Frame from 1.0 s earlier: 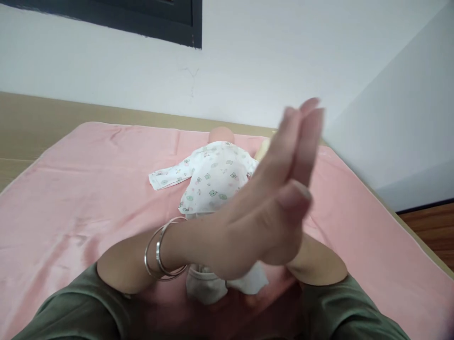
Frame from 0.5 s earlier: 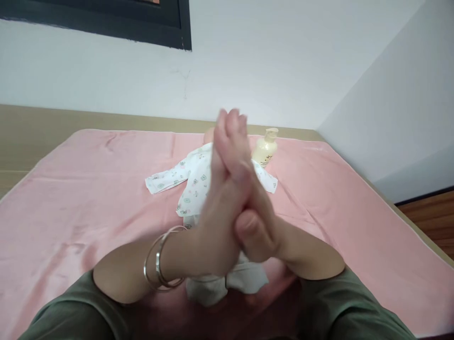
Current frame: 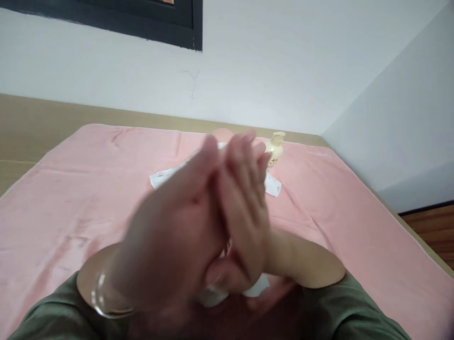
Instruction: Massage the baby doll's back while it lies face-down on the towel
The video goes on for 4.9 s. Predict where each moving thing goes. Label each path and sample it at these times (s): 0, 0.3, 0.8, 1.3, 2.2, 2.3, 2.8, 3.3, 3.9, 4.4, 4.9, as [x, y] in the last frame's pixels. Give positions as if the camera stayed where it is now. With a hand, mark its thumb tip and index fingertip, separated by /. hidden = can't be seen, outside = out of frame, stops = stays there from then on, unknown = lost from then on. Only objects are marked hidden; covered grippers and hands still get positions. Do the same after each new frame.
baby doll in white printed pajamas: [219, 198] [219, 198] [223, 204] [223, 204] [222, 206] [222, 206] [219, 206] [218, 207] [224, 206] [219, 205] [217, 205]

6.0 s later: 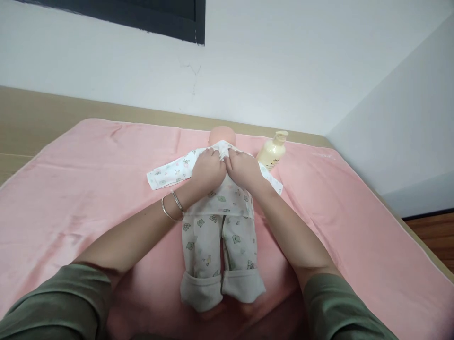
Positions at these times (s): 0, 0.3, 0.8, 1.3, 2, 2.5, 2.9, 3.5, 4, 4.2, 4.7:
left hand: [219, 161]/[221, 163] [216, 157]/[216, 152] [216, 156]/[214, 148] [218, 157]/[218, 160] [219, 157]/[217, 158] [219, 160]/[219, 159] [217, 158]/[217, 152] [215, 156]/[214, 158] [218, 158]/[219, 160] [216, 154]/[218, 156] [217, 155]/[218, 150]
right hand: [226, 157]/[228, 157] [225, 159]/[225, 154] [224, 159]/[228, 146] [225, 160]/[228, 159] [227, 160]/[228, 160] [227, 159]/[227, 156] [225, 158]/[228, 146] [226, 158]/[228, 154] [228, 160]/[229, 160] [226, 164]/[225, 162] [225, 156]/[229, 149]

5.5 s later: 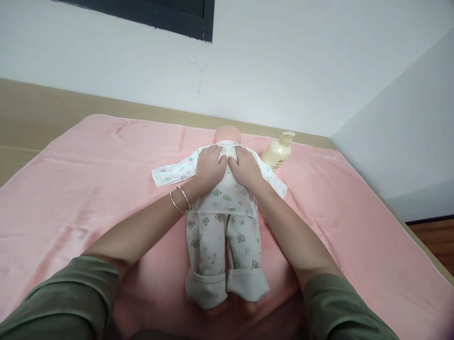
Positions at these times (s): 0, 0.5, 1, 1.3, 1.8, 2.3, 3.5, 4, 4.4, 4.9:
left hand: [222, 155]/[223, 152] [218, 153]/[219, 159] [222, 161]/[223, 167] [221, 154]/[221, 156] [223, 159]/[223, 165] [226, 167]/[223, 174] [219, 154]/[220, 161] [219, 155]/[222, 158] [218, 155]/[221, 150] [222, 153]/[223, 157]
right hand: [230, 155]/[233, 147] [226, 165]/[232, 153] [232, 155]/[234, 155] [230, 159]/[231, 160] [231, 157]/[232, 158] [232, 153]/[233, 157] [231, 154]/[233, 154] [231, 155]/[233, 153] [231, 157]/[234, 146] [229, 166]/[230, 154]

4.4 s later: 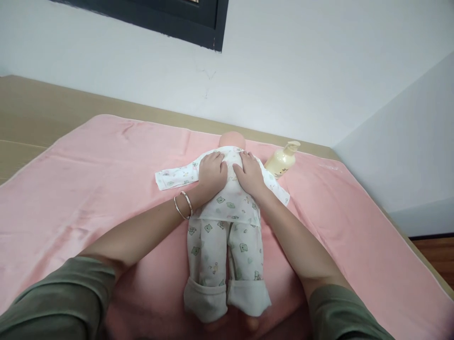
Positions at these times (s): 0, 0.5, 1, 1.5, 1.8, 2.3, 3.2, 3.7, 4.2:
left hand: [223, 161]/[225, 156] [226, 159]/[227, 163] [228, 165]/[230, 166] [230, 168]/[230, 169] [226, 161]/[223, 158] [227, 164]/[227, 156] [227, 165]/[229, 156] [226, 163]/[227, 155] [250, 128]/[252, 131]
right hand: [235, 163]/[238, 153] [234, 172]/[234, 161] [235, 167]/[237, 160] [238, 161]/[239, 157] [236, 167]/[236, 159] [237, 163]/[238, 153] [241, 161]/[243, 143] [231, 166]/[230, 153] [299, 135]/[311, 110]

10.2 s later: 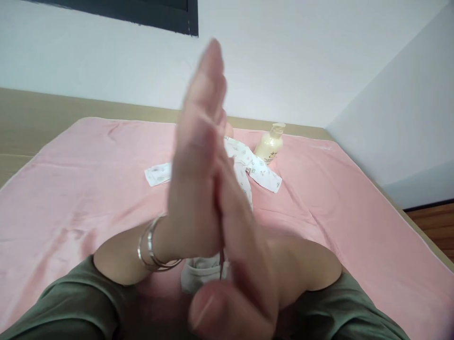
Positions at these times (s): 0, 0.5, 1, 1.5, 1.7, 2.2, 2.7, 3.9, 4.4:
baby doll in white printed pajamas: [238, 189] [238, 189] [221, 201] [222, 203] [224, 202] [224, 202] [221, 202] stops

